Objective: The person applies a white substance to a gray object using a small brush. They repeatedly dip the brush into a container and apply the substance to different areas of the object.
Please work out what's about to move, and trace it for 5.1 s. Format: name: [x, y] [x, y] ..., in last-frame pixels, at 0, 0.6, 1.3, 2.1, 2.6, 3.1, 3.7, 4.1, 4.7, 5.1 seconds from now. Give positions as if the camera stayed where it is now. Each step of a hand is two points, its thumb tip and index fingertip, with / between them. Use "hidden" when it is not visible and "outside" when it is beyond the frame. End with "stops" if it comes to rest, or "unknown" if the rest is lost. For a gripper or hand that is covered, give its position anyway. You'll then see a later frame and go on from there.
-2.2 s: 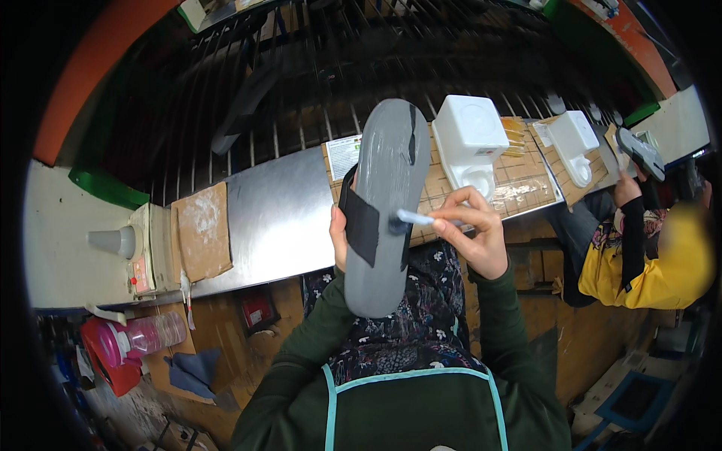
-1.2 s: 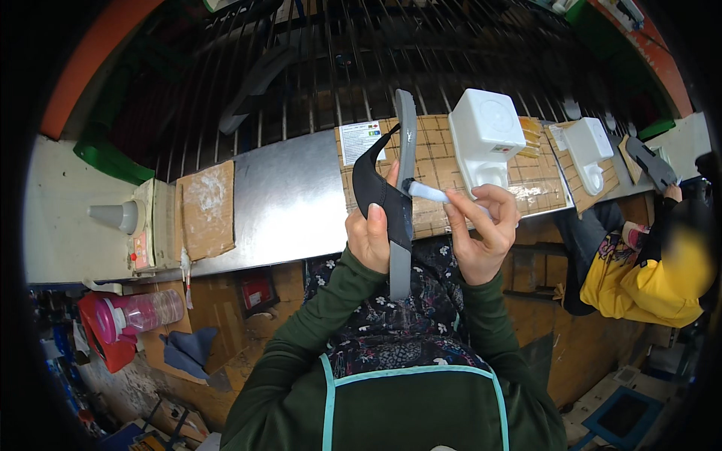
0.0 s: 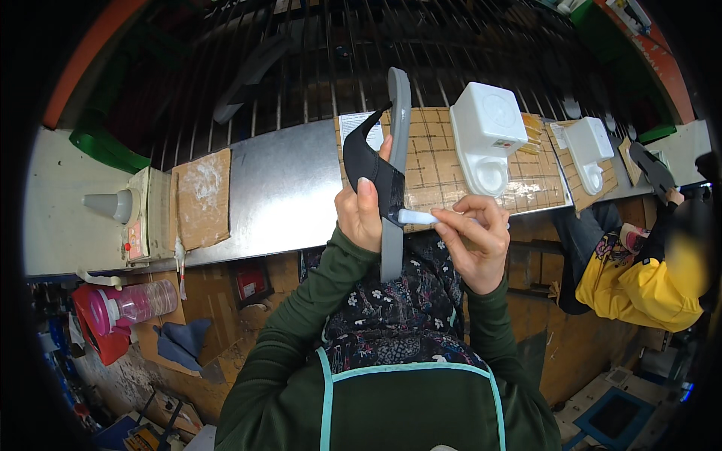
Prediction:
gray sandal with black strap: [391, 180] [398, 181] [376, 175] [373, 174] [376, 165] [383, 167] [385, 162] [387, 158] [389, 157] [385, 151]
small pale blue brush with dark bristles: [434, 219] [435, 207] [444, 227] [443, 218] [447, 205] [448, 205] [452, 211] [461, 199] [458, 204] [458, 207]
left hand: [361, 176]/[384, 148] [333, 173]/[378, 139] [403, 250]/[383, 169] [403, 251]/[360, 145] [404, 248]/[366, 139] [404, 251]/[373, 136] unknown
right hand: [436, 228]/[437, 211] [432, 214]/[433, 199] [444, 232]/[438, 220] [446, 227]/[447, 210] [449, 216]/[450, 198] [450, 216]/[450, 198] [457, 219]/[454, 203] [461, 210]/[465, 190] [462, 213]/[462, 196] [464, 216]/[463, 200]

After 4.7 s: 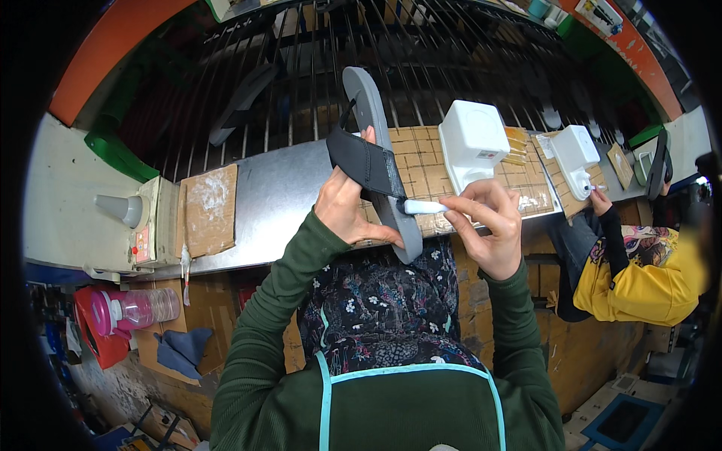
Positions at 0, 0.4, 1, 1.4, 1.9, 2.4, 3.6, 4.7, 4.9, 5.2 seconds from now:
gray sandal with black strap: [380, 168] [377, 163] [376, 150] [386, 139] [404, 135] [419, 149] [446, 241] [445, 257] stops
small pale blue brush with dark bristles: [443, 207] [444, 211] [450, 208] [460, 201] [475, 179] [482, 168] [465, 192] [467, 200] [466, 203] [466, 206]
left hand: [398, 248]/[371, 135] [396, 240]/[363, 126] [396, 223]/[361, 109] [402, 204]/[369, 103] [419, 172]/[399, 121] [414, 144]/[420, 138] [405, 184]/[458, 218] [411, 202]/[456, 238] stops
right hand: [448, 216]/[446, 200] [450, 220]/[448, 204] [452, 217]/[452, 201] [460, 209]/[460, 191] [474, 191]/[474, 171] [482, 179]/[482, 157] [471, 198]/[466, 184] [472, 205]/[467, 191] [472, 207]/[467, 193] [472, 211]/[467, 197]

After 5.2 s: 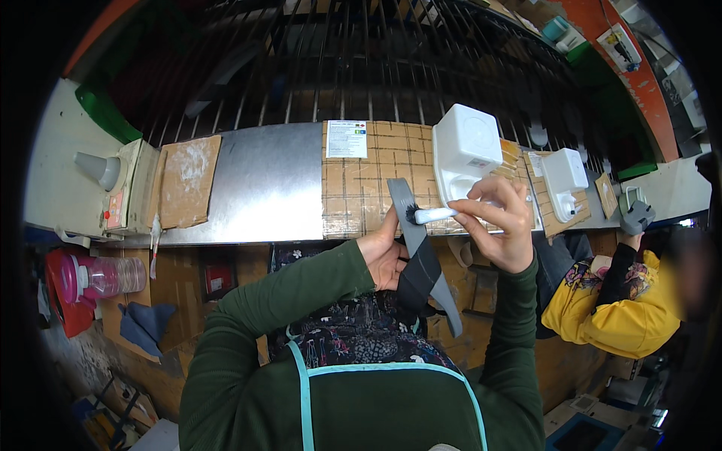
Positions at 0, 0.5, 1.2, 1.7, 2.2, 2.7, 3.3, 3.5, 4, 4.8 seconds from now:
gray sandal with black strap: [422, 260] [423, 259] [422, 261] [418, 263] [415, 265] [408, 267] [350, 203] [350, 189] [339, 158] [362, 206]
small pale blue brush with dark bristles: [452, 212] [451, 216] [451, 229] [452, 205] [442, 220] [425, 189] [469, 246] [468, 242] [472, 236] [484, 217]
left hand: [393, 197]/[435, 241] [387, 188]/[437, 236] [384, 191]/[432, 236] [387, 200]/[435, 239] [389, 202]/[432, 240] [398, 220]/[418, 215] [284, 161]/[323, 159] [271, 159]/[313, 148] [312, 173]/[313, 147] [331, 218]/[331, 196]
right hand: [457, 218]/[455, 203] [457, 222]/[453, 207] [455, 235]/[452, 221] [456, 214]/[455, 198] [450, 228]/[446, 214] [429, 199]/[428, 186] [445, 254]/[435, 258] [440, 245]/[422, 243] [465, 243]/[464, 239] [484, 213]/[486, 217]

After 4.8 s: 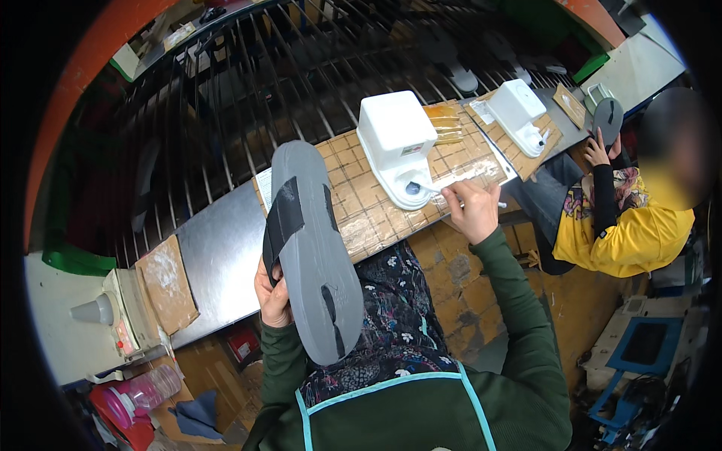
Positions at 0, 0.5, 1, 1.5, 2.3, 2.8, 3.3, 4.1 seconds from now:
gray sandal with black strap: [312, 250] [324, 232] [316, 231] [326, 235] [326, 237] [324, 235] [320, 236] [316, 229]
small pale blue brush with dark bristles: [447, 194] [411, 198] [354, 225] [365, 197] [372, 210] [373, 217] [373, 222] [371, 229]
left hand: [287, 276]/[282, 252] [318, 259]/[297, 233] [326, 268]/[301, 251] [334, 278]/[311, 264] [331, 279]/[307, 264] [326, 277]/[302, 262] [320, 276]/[299, 254] [313, 267]/[292, 244]
right hand: [445, 191]/[449, 194] [416, 206]/[414, 199] [359, 232]/[358, 220] [369, 208]/[372, 191] [380, 217]/[377, 202] [381, 223]/[376, 210] [379, 228]/[373, 216] [379, 234]/[373, 221]

